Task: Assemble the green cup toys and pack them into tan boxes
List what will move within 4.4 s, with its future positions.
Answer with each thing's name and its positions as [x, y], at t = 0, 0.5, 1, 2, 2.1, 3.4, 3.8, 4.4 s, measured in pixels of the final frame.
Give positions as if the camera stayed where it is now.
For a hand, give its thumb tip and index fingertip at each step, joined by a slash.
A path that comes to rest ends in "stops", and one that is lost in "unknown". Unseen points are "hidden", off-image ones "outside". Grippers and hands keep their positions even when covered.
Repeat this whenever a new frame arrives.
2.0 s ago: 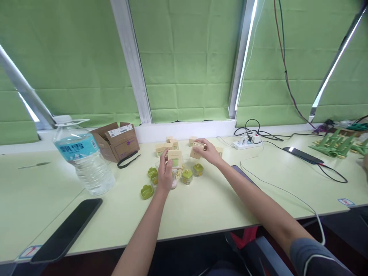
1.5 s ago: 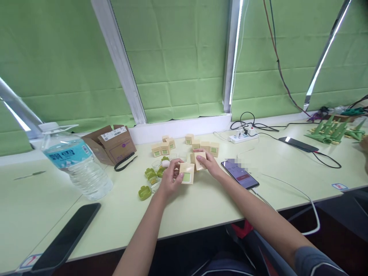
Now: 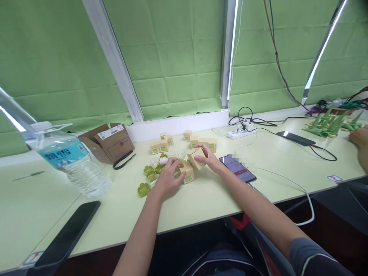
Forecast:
tan box with green label: [197, 159] [192, 160] [189, 159] [187, 162] [187, 161] [190, 157] [189, 158] [186, 160]
left hand: [184, 171]/[183, 168] [182, 167]/[181, 152] [184, 165]/[180, 153] [178, 168]/[180, 156] [177, 169]/[181, 156] [177, 164]/[177, 159] [185, 167]/[175, 150] [184, 167]/[179, 154]
right hand: [194, 157]/[194, 148] [192, 157]/[188, 151] [189, 164]/[187, 149] [189, 164]/[188, 151] [188, 164]/[187, 150] [196, 153]/[192, 148] stops

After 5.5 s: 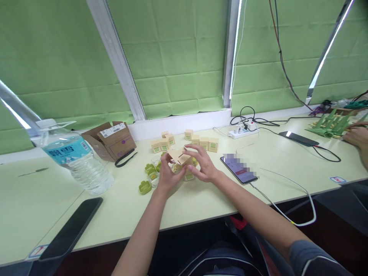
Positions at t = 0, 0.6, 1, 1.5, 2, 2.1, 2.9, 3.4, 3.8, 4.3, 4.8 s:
tan box with green label: [181, 159] [170, 153] [173, 156] [177, 157] [178, 157] [178, 157] [181, 160] [180, 158] [178, 156] [182, 158] [184, 161]
clear cup toy with green lid: hidden [194, 160] [194, 160] [196, 157] [199, 148] [199, 148] [203, 160] [198, 162] [198, 159] stops
left hand: [186, 166]/[171, 152] [176, 159]/[161, 151] [179, 161]/[164, 152] [181, 162]/[166, 152] [181, 163]/[166, 151] [182, 163]/[166, 152] [182, 165]/[172, 148] [172, 159]/[170, 146] [177, 160]/[163, 145] [178, 161]/[175, 149] [179, 164]/[175, 152]
right hand: [189, 166]/[183, 153] [197, 158]/[191, 151] [194, 166]/[190, 156] [195, 162]/[192, 150] [199, 149]/[197, 139] [201, 148]/[197, 140] [203, 153]/[190, 151] [195, 155]/[187, 152] [189, 159]/[186, 152] [190, 159]/[188, 153] [193, 154]/[190, 152]

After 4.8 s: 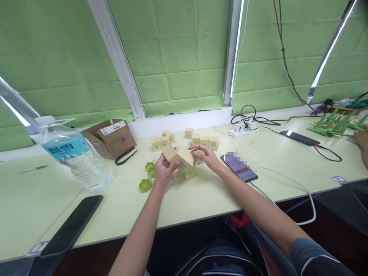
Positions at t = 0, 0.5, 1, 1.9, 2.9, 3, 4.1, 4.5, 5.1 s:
tan box with green label: [184, 159] [182, 158] [187, 152] [186, 154] [184, 164] [187, 169] [182, 170] [180, 160] [186, 160]
clear cup toy with green lid: [200, 156] [198, 155] [202, 150] [202, 153] [200, 158] [200, 160] [200, 162] [199, 147] [197, 146]
left hand: [179, 162]/[175, 150] [179, 162]/[169, 150] [156, 151]/[170, 152] [173, 155]/[172, 147] [178, 164]/[177, 148] [182, 169]/[182, 151] [180, 165]/[180, 154] [184, 166]/[173, 153] [184, 165]/[184, 155]
right hand: [194, 153]/[190, 150] [194, 155]/[190, 150] [195, 152]/[196, 143] [194, 153]/[192, 146] [195, 152]/[189, 152] [194, 154]/[189, 156] [197, 155]/[190, 155] [201, 146]/[196, 139] [200, 150]/[201, 140]

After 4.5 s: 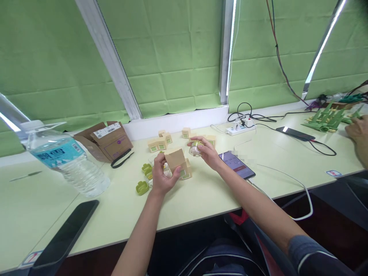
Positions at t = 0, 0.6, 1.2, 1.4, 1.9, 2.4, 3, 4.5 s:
tan box with green label: [176, 161] [182, 161] [182, 161] [182, 162] [181, 162] [178, 161] [179, 159] [187, 159]
clear cup toy with green lid: [195, 147] [193, 146] [188, 155] [186, 157] [185, 158] [182, 159] hidden hidden
left hand: [180, 167]/[168, 154] [181, 165]/[180, 156] [181, 167]/[177, 158] [181, 167]/[177, 158] [181, 168]/[178, 158] [181, 167]/[176, 156] [181, 164]/[174, 155] [174, 164]/[164, 153]
right hand: [198, 146]/[192, 139] [196, 150]/[197, 140] [189, 162]/[189, 151] [188, 163]/[186, 153] [188, 168]/[186, 157] [188, 159]/[181, 157] [187, 162]/[182, 150] [184, 166]/[185, 153]

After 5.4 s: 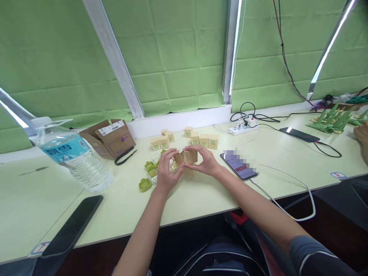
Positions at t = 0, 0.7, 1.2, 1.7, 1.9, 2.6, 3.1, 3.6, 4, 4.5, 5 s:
tan box with green label: [189, 172] [189, 172] [189, 172] [189, 172] [189, 172] [189, 172] [189, 172] [188, 167] [187, 167] [186, 167] [189, 159]
tan box with green label: [188, 156] [189, 158] [191, 156] [198, 139] [197, 145] [196, 149] [196, 147] stops
left hand: [183, 163]/[179, 153] [184, 163]/[182, 153] [187, 165]/[183, 148] [177, 159]/[173, 144] [176, 159]/[174, 144] [178, 160]/[183, 152] [183, 163]/[188, 161] [179, 166]/[188, 161] [176, 167]/[187, 159] [178, 164]/[186, 160] [189, 166]/[184, 152]
right hand: [185, 166]/[186, 150] [186, 167]/[184, 151] [185, 166]/[185, 150] [202, 140]/[204, 133] [199, 144]/[200, 140] [199, 150]/[199, 156] [197, 159]/[193, 153] [198, 153]/[196, 151] [188, 161]/[186, 160] [189, 176]/[186, 161] [189, 165]/[187, 150]

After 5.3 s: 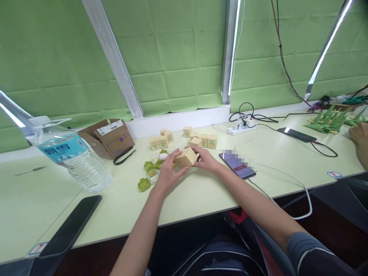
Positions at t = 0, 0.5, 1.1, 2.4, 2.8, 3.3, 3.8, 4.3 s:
tan box with green label: [186, 159] [182, 160] [184, 163] [179, 159] [178, 158] [171, 153] [172, 155] [178, 157]
clear cup toy with green lid: [180, 159] [180, 159] [180, 159] [180, 159] [180, 159] [180, 159] [183, 160] [190, 160]
left hand: [188, 167]/[182, 152] [184, 165]/[180, 151] [181, 167]/[186, 155] [179, 163]/[176, 152] [180, 161]/[173, 151] [177, 158]/[165, 147] [176, 156]/[166, 147] [175, 158]/[170, 148]
right hand: [190, 164]/[185, 148] [190, 155]/[186, 152] [191, 165]/[183, 156] [190, 157]/[186, 147] [194, 149]/[189, 143] [187, 165]/[181, 154] [184, 168]/[180, 153] [187, 167]/[184, 158]

